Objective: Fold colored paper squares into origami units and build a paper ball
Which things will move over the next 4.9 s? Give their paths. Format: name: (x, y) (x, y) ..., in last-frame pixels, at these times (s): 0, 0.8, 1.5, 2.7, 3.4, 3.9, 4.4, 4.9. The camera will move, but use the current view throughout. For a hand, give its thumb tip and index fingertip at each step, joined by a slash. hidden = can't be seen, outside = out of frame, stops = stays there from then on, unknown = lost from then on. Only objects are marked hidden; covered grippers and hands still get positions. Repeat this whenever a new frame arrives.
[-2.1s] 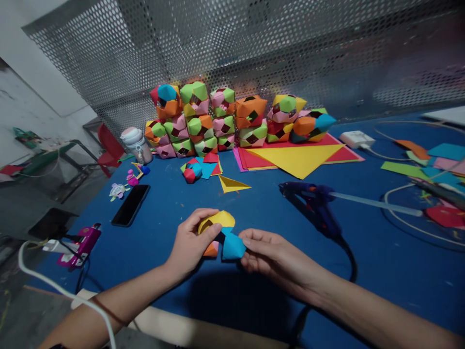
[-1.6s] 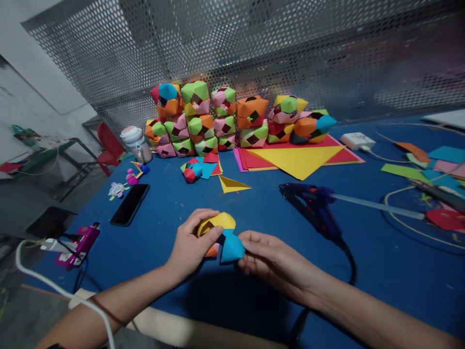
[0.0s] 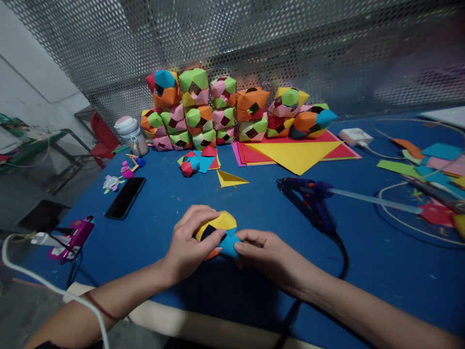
yellow, blue and orange origami half-ball: (219, 236) (233, 251) (234, 253) (232, 245) (228, 234) (232, 234) (231, 231) (231, 229)
left hand: (221, 231)/(222, 218) (229, 242)/(238, 230) (229, 247)/(241, 235) (235, 277)/(234, 225) (234, 266)/(217, 209) (229, 263)/(230, 219) (228, 260)/(219, 225) (227, 259)/(221, 221)
right hand: (234, 247)/(229, 249) (240, 240)/(236, 245) (242, 240)/(234, 243) (246, 250)/(232, 228) (242, 238)/(233, 221) (249, 245)/(238, 214) (251, 240)/(238, 212) (253, 243)/(240, 214)

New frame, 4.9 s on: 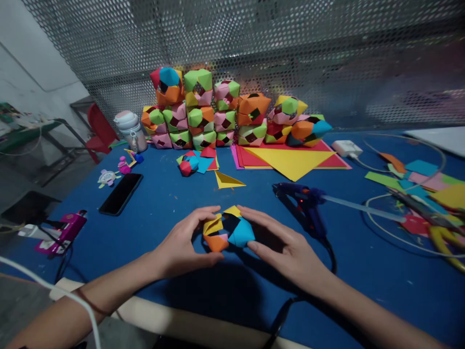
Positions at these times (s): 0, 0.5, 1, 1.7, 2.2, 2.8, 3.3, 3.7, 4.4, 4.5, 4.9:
yellow, blue and orange origami half-ball: (228, 229) (228, 235) (226, 234) (227, 240) (224, 233) (223, 233) (221, 230) (221, 231) (219, 235) (220, 234) (224, 233)
left hand: (223, 258)/(219, 221) (218, 254)/(225, 221) (217, 256)/(224, 232) (212, 258)/(221, 233) (208, 245)/(213, 225) (210, 246)/(213, 223) (209, 242)/(209, 221) (211, 240)/(213, 221) (216, 242)/(216, 222) (216, 244)/(216, 221) (218, 247)/(218, 218)
right hand: (249, 244)/(238, 215) (257, 260)/(247, 230) (249, 260)/(236, 224) (256, 264)/(234, 231) (254, 254)/(240, 228) (252, 254)/(237, 229) (253, 253)/(239, 229) (247, 253)/(234, 228) (243, 253)/(231, 227) (243, 253)/(232, 227) (246, 251)/(234, 224)

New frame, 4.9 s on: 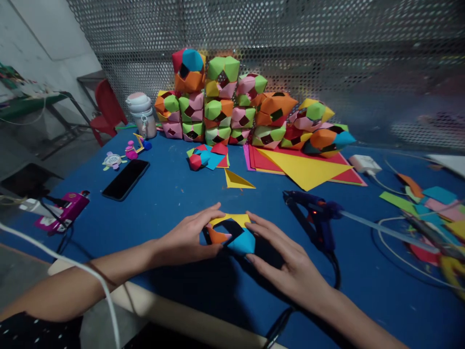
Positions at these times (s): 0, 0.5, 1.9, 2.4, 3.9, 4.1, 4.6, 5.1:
yellow, blue and orange origami half-ball: (232, 233) (233, 232) (233, 227) (235, 228) (236, 231) (236, 235) (235, 246) (230, 246)
left hand: (225, 246)/(227, 216) (222, 249)/(225, 222) (221, 237)/(226, 202) (222, 244)/(224, 212) (226, 247)/(230, 208) (227, 257)/(229, 208) (223, 270)/(234, 226) (222, 271)/(233, 232)
right hand: (253, 254)/(245, 226) (253, 251)/(248, 224) (252, 250)/(252, 221) (251, 249)/(253, 219) (251, 254)/(248, 224) (251, 259)/(261, 220) (253, 268)/(255, 236) (249, 274)/(242, 245)

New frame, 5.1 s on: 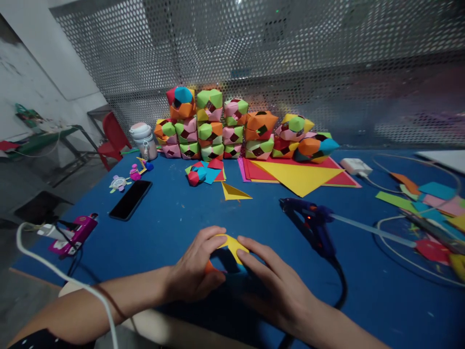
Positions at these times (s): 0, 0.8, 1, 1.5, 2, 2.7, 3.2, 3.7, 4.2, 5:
yellow, blue and orange origami half-ball: (228, 256) (228, 253) (230, 255) (232, 243) (233, 244) (234, 241) (234, 241) (244, 229) (245, 227) (248, 219)
red, blue and green origami half-ball: (196, 175) (196, 175) (196, 175) (196, 175) (196, 175) (196, 175) (196, 175) (196, 175) (195, 168) (206, 215)
left hand: (222, 281)/(228, 241) (218, 246)/(229, 229) (221, 245)/(231, 235) (225, 238)/(229, 221) (222, 233)/(230, 220) (220, 229)/(227, 219) (221, 233)/(229, 222) (203, 183)/(200, 163) (202, 172)/(202, 163) (197, 198)/(209, 196)
right hand: (251, 284)/(238, 254) (241, 276)/(236, 241) (242, 276)/(234, 243) (245, 254)/(238, 229) (246, 248)/(237, 231) (249, 240)/(239, 229) (247, 240)/(239, 229) (264, 228)/(252, 214) (265, 223)/(253, 215) (269, 226)/(260, 212)

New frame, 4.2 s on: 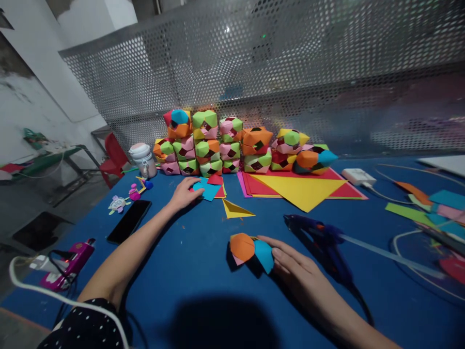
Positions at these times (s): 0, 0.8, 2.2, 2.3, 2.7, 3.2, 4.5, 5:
yellow, blue and orange origami half-ball: (251, 252) (253, 244) (239, 293) (242, 297) (240, 300) (248, 290) (262, 310) (258, 317)
red, blue and green origami half-ball: (195, 187) (208, 241) (222, 263) (222, 264) (217, 266) (217, 276) (218, 299) (224, 316)
left hand: (203, 190)/(202, 181) (198, 221)/(210, 218) (212, 238)/(222, 236) (210, 238)/(220, 235) (209, 241)/(217, 234) (214, 251)/(222, 242) (215, 278)/(230, 261) (224, 297)/(240, 275)
right hand: (273, 249)/(258, 237) (276, 253)/(266, 236) (249, 308)/(246, 247) (248, 338)/(251, 248) (237, 324)/(240, 257) (244, 312)/(253, 244) (255, 332)/(271, 267) (251, 344)/(262, 271)

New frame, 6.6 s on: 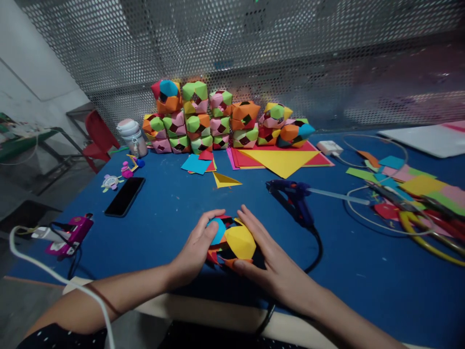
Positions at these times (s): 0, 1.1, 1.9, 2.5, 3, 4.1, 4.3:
yellow, blue and orange origami half-ball: (239, 243) (239, 242) (230, 251) (229, 250) (239, 241) (241, 229) (241, 229)
left hand: (216, 221)/(225, 213) (222, 231)/(227, 217) (219, 235)/(226, 227) (223, 229)/(225, 231) (214, 219)/(219, 208) (218, 211)/(227, 212) (214, 209)/(226, 212)
right hand: (235, 261)/(236, 214) (238, 255)/(242, 211) (236, 269)/(234, 226) (233, 269)/(234, 225) (239, 241)/(236, 210) stops

